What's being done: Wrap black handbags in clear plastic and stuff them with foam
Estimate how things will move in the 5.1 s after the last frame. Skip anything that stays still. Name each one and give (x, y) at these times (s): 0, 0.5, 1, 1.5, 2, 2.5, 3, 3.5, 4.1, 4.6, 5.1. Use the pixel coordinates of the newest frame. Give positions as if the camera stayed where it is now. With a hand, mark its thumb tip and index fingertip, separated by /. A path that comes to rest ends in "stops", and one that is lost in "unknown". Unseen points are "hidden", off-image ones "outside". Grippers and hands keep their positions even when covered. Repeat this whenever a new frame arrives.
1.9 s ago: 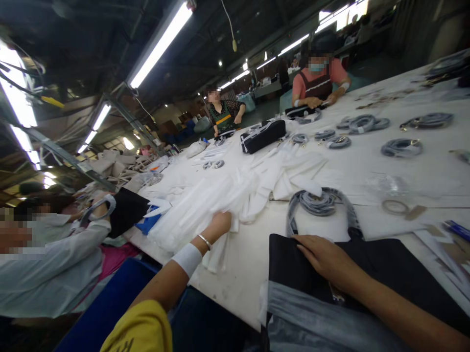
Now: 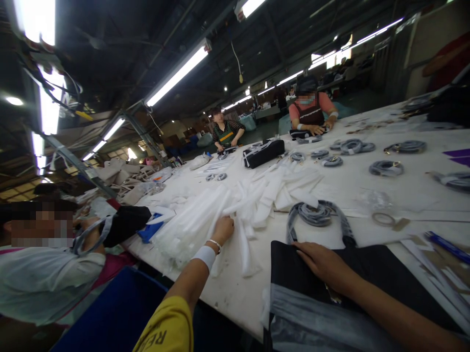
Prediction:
brown hang tag with string: hidden (234, 226) (230, 215) (254, 227) (274, 226) (266, 249) (279, 228) hidden hidden hidden (279, 218)
left hand: (236, 226)/(234, 221) (232, 213)/(233, 216) (235, 201)/(238, 199) (261, 206)/(266, 207) (257, 195)/(261, 190) (267, 209)/(270, 204) (268, 189)/(269, 182) (282, 209)/(282, 210) (290, 238)/(289, 236) (294, 234)/(294, 231) (273, 225)/(272, 214)
right hand: (299, 252)/(289, 245) (299, 252)/(289, 246) (269, 224)/(261, 213) (278, 218)/(269, 219) (269, 236)/(264, 221) (272, 225)/(264, 219) (278, 227)/(273, 202) (302, 199)/(298, 204) (300, 231)/(304, 240) (294, 226)/(295, 234) (287, 223)/(279, 217)

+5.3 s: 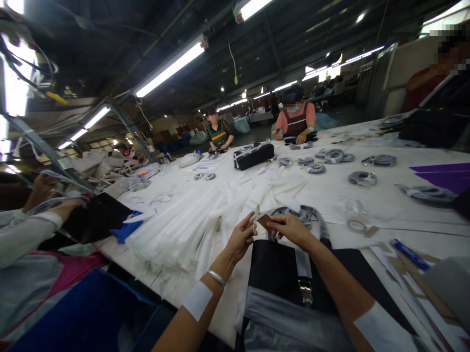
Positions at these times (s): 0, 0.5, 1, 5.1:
brown hang tag with string: (265, 221) (261, 228) (254, 233) hidden
left hand: (258, 227)/(255, 212) (265, 229)/(264, 213) (255, 235)/(250, 218) (251, 257)/(263, 255)

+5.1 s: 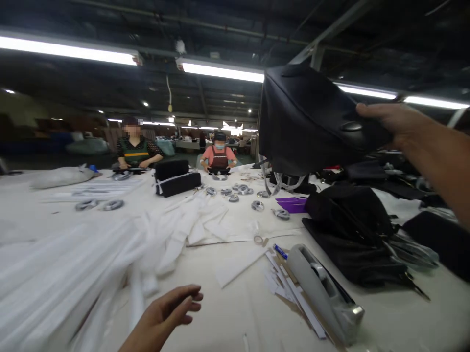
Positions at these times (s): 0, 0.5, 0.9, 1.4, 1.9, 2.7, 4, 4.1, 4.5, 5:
black handbag with wrapped handles: hidden (233, 192) (216, 209) (244, 311) (227, 331) (194, 332) (224, 313) (224, 315) (233, 320) (245, 334)
left hand: (192, 296)/(200, 290) (188, 286)/(200, 262) (168, 271)/(138, 231) outside/(189, 322) outside (176, 313)/(183, 292) (201, 309)/(208, 285) (202, 310)/(209, 285) (195, 328)/(204, 310) (202, 274)/(202, 293)

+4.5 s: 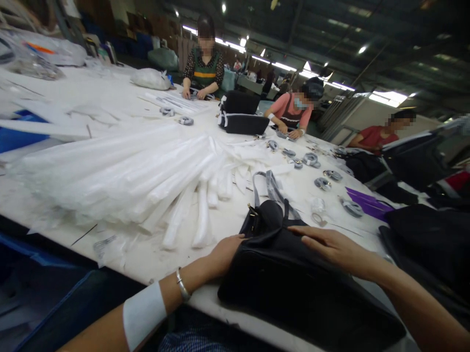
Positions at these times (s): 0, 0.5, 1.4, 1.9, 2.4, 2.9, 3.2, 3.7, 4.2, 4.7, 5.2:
black handbag with wrapped handles: (301, 279) (305, 293) (302, 286) (321, 303) (321, 314) (320, 304) (335, 295) (336, 292) (344, 289) (318, 304) (314, 305)
left hand: (254, 256)/(262, 247) (274, 221)/(265, 235) (255, 229)/(253, 208) (273, 296)/(262, 278) unknown
right hand: (295, 238)/(284, 225) (269, 263)/(263, 230) (270, 270)/(251, 253) (384, 271)/(365, 253) outside/(388, 336) outside/(376, 345) outside/(356, 326) (368, 303)/(345, 270) (351, 285)/(329, 252) outside/(354, 322) (377, 309)/(368, 323)

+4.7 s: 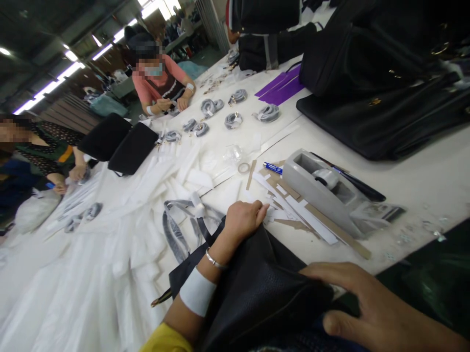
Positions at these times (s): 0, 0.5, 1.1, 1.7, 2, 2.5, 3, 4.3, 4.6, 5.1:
black handbag with wrapped handles: (257, 293) (254, 299) (249, 306) (245, 324) (232, 338) (236, 298) (224, 309) (207, 295) (219, 305) (232, 297)
white foam strip: hidden hidden hidden hidden hidden outside outside (125, 325) outside (107, 258)
left hand: (264, 205)/(255, 212) (259, 202)/(253, 210) (261, 204)/(256, 208) (250, 219)/(251, 206) outside (162, 334)/(173, 322) (194, 313)/(191, 286) (205, 314)/(195, 285) (206, 312)/(196, 282) (209, 300)/(193, 277)
right hand: (319, 321)/(294, 270) (278, 272)/(290, 280) (292, 281)/(278, 257) (299, 302)/(281, 265) (294, 271)/(290, 246) (272, 248)/(280, 230) unknown

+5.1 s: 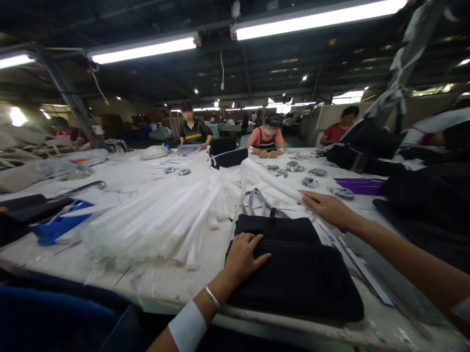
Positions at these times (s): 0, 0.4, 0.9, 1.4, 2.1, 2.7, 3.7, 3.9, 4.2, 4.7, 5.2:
black handbag with wrapped handles: (290, 266) (292, 270) (293, 270) (285, 260) (283, 268) (286, 271) (290, 275) (293, 279) (288, 266) (281, 263) (277, 262)
white foam strip: (275, 184) (279, 238) (282, 240) (296, 239) (297, 242) hidden hidden hidden hidden hidden hidden
left hand: (270, 256)/(264, 237) (272, 256)/(267, 237) (272, 255)/(263, 240) (268, 253)/(259, 238) (271, 252)/(259, 241) (254, 253)/(249, 239) (245, 248)/(239, 238) (236, 261)/(227, 245) (234, 250)/(229, 237) (243, 250)/(236, 236) (241, 250)/(240, 242)
right hand: (302, 198)/(296, 194) (307, 245)/(295, 239) (313, 250)/(306, 248) (313, 238)/(328, 242) (325, 238)/(314, 231) (308, 257)/(314, 255) (338, 297)/(341, 273) unknown

